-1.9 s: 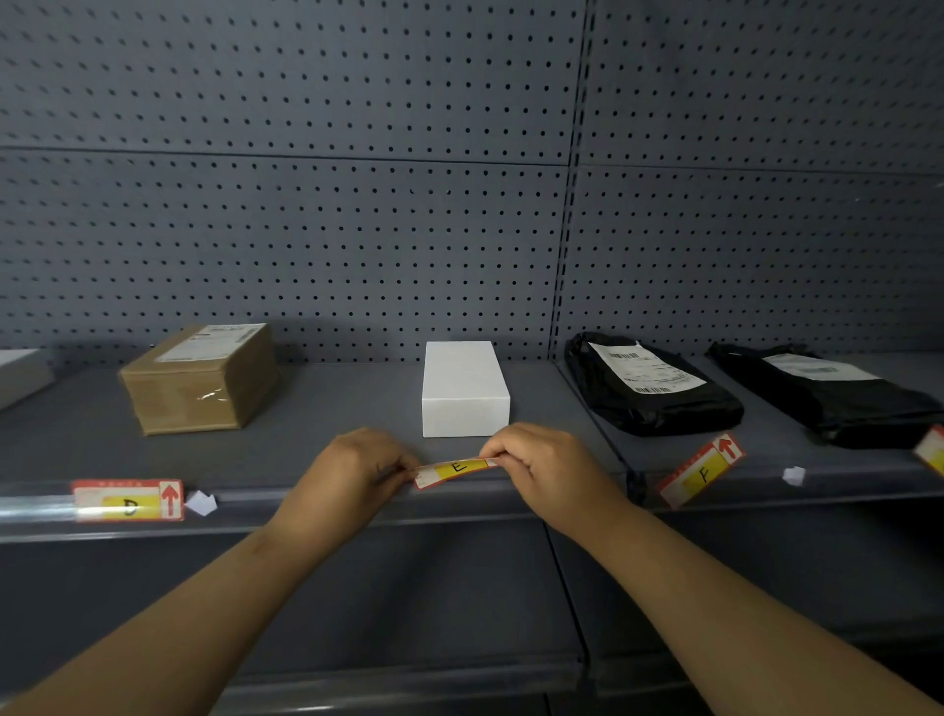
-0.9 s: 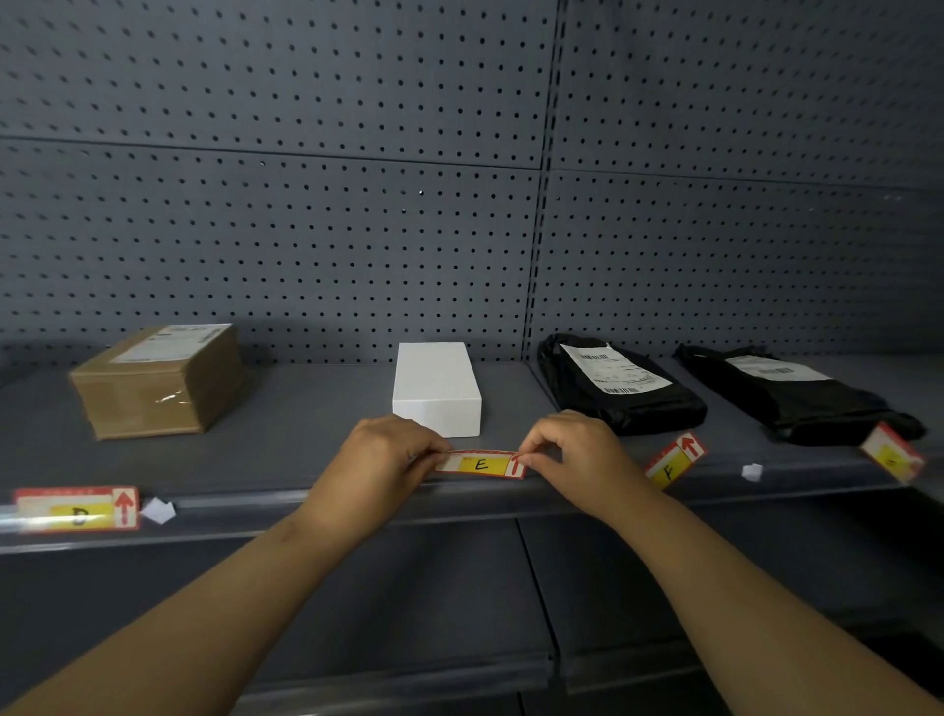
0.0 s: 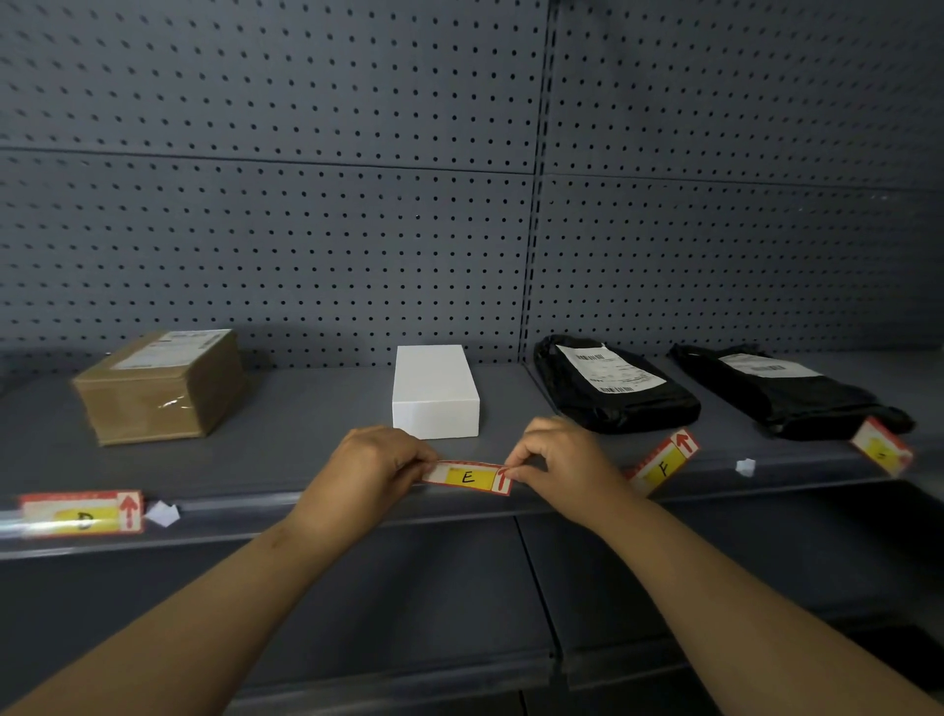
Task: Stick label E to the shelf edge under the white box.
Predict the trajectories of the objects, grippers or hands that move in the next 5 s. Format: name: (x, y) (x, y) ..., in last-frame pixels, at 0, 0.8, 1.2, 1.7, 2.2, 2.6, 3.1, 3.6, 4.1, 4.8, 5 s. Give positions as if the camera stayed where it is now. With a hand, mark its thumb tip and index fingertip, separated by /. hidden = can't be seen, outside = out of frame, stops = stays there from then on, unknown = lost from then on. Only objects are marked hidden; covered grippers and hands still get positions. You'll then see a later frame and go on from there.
red and yellow label E: (465, 477) (439, 462) (447, 461) (435, 460) (428, 462) (423, 477) (425, 486) (434, 490) (440, 487) stops
left hand: (431, 469)/(437, 472) (385, 475)/(387, 476) (366, 476)/(371, 481) (368, 478)/(377, 477) (367, 475)/(382, 473) (368, 473)/(377, 471) (390, 489)/(391, 480) (385, 488)/(383, 487) (402, 480)/(390, 482) stops
right hand: (502, 468)/(503, 466) (472, 439)/(460, 438) (477, 439)/(467, 438) (464, 435)/(452, 436) (461, 432)/(448, 439) (456, 444)/(441, 452) (459, 460)/(444, 463) (463, 469)/(462, 471) (470, 467)/(473, 470) (469, 463)/(465, 464) (470, 457)/(462, 458)

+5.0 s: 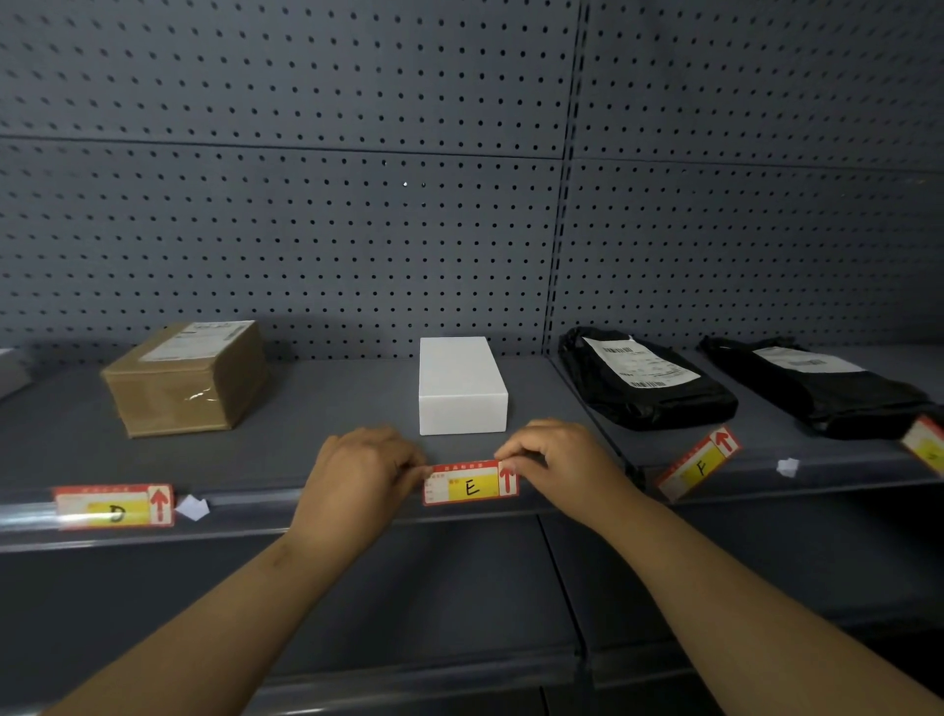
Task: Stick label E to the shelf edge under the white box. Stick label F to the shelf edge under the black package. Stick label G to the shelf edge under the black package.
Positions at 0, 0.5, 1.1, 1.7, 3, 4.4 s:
red and yellow label F: (698, 464) (698, 464) (698, 464) (743, 472) (753, 470) (802, 460)
left hand: (429, 474)/(423, 476) (449, 441)/(437, 434) (618, 464)/(590, 457) (665, 494)/(669, 474) (673, 457)/(670, 459) (901, 418)/(875, 402)
right hand: (501, 454)/(492, 454) (544, 425)/(536, 414) (673, 443)/(663, 428) (726, 446)/(717, 446) (735, 448)/(729, 444) outside/(942, 427)

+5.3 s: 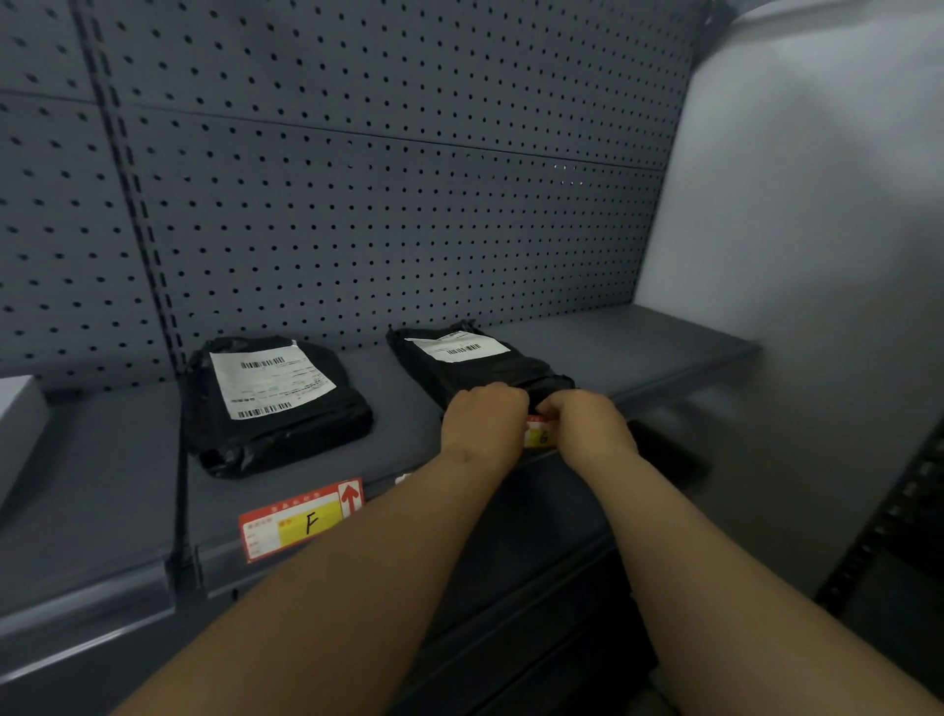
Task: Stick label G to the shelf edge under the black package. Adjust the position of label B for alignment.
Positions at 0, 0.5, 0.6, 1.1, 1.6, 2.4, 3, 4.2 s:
left hand: (512, 415)/(519, 406) (511, 415)/(511, 405) (510, 413)/(509, 405) (510, 417)/(509, 409) (508, 423)/(512, 411) (510, 426)/(511, 409) (394, 384)/(366, 372) unknown
right hand: (547, 425)/(544, 409) (564, 424)/(548, 393) (565, 420)/(544, 397) (566, 423)/(551, 407) (573, 423)/(555, 398) (566, 418)/(556, 394) (444, 393)/(457, 354) unknown

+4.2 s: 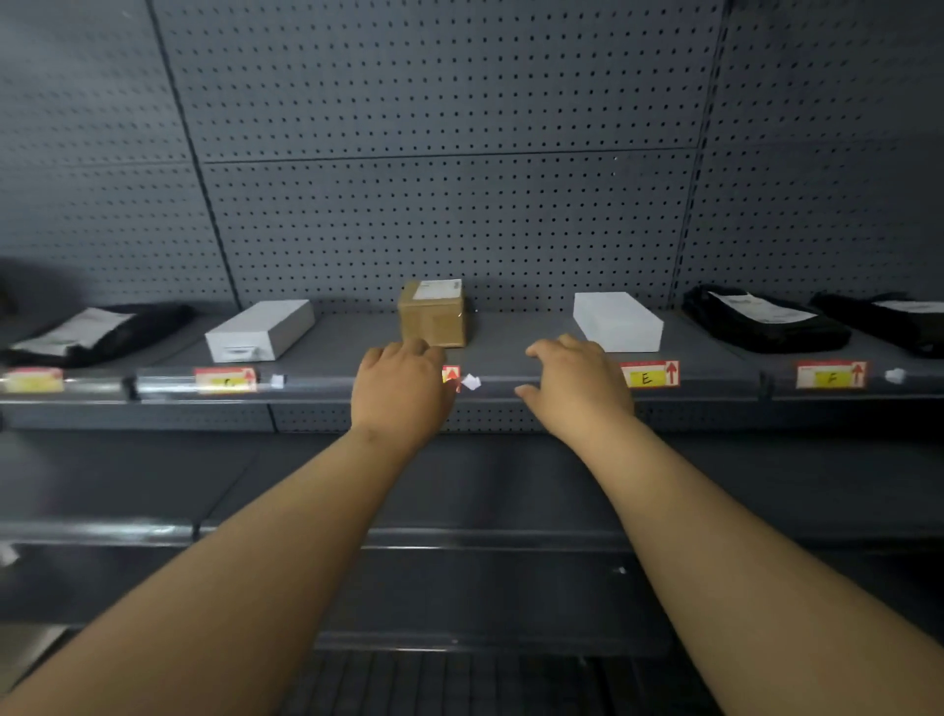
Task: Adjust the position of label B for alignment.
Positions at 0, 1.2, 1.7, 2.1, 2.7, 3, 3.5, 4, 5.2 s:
left hand: (454, 372)/(439, 354) (122, 371)/(118, 324) (57, 377)/(51, 334) outside outside/(14, 363) outside/(9, 375) outside/(11, 375) (6, 375)/(15, 377) (8, 377)/(8, 379)
right hand: (518, 376)/(529, 339) (183, 372)/(214, 330) (118, 365)/(147, 332) (39, 361)/(73, 335) (51, 380)/(54, 360) (50, 383)/(50, 378) (48, 381)/(49, 372) (53, 379)/(63, 370) (51, 375)/(54, 373)

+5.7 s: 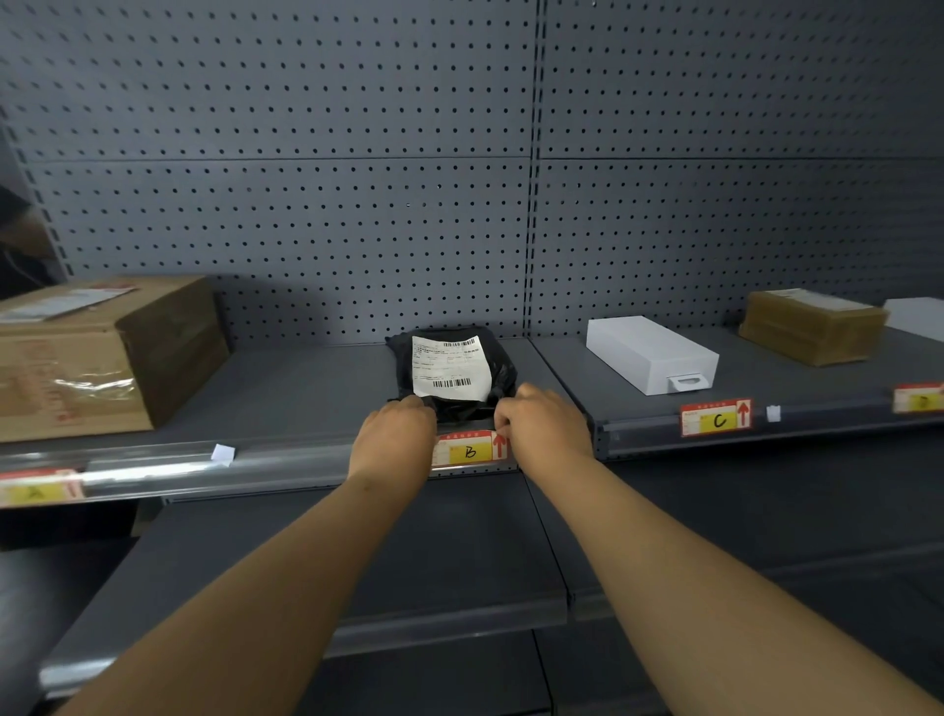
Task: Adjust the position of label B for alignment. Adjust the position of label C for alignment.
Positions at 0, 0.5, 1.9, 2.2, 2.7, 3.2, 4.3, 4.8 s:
left hand: (405, 439)/(425, 429) (455, 405)/(442, 398) (672, 416)/(679, 408) (672, 418)/(678, 407) (673, 419)/(675, 413) (680, 420)/(677, 417) (665, 431)/(670, 416) (677, 428)/(682, 423)
right hand: (508, 426)/(498, 419) (544, 386)/(536, 390) (750, 406)/(734, 404) (752, 408)/(744, 416) (757, 413)/(738, 416) (758, 415)/(730, 412) (754, 399)/(747, 403) (786, 406)/(746, 382)

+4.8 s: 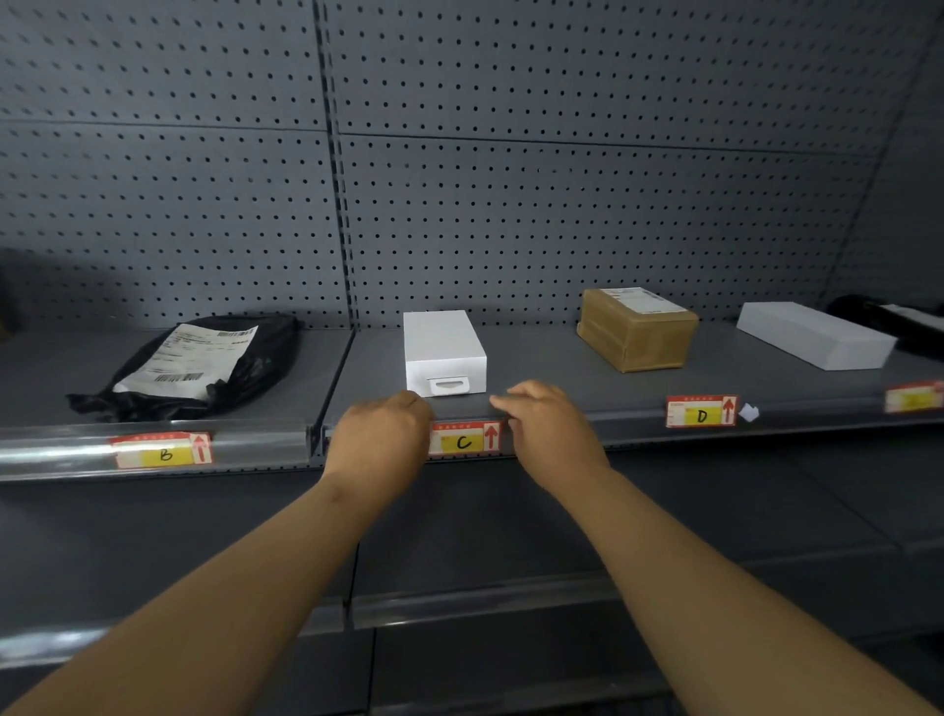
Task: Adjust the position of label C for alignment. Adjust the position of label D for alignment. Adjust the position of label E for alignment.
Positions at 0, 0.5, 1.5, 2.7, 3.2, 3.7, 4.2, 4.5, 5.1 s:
red and yellow label D: (701, 412) (701, 412) (651, 416) (675, 427) (683, 426) (692, 424) (701, 423) stops
left hand: (411, 436)/(416, 430) (566, 423)/(566, 413) (656, 430)/(668, 393) (677, 421)/(675, 406) (671, 419)/(672, 406) (745, 416)/(741, 388) (882, 406)/(878, 376) (894, 403)/(882, 369) (885, 411)/(905, 365)
right hand: (524, 417)/(494, 389) (656, 390)/(647, 360) (751, 405)/(715, 382) (752, 409)/(711, 394) (756, 412)/(712, 395) (829, 386)/(796, 362) outside/(910, 358) outside/(917, 368) outside/(925, 367)

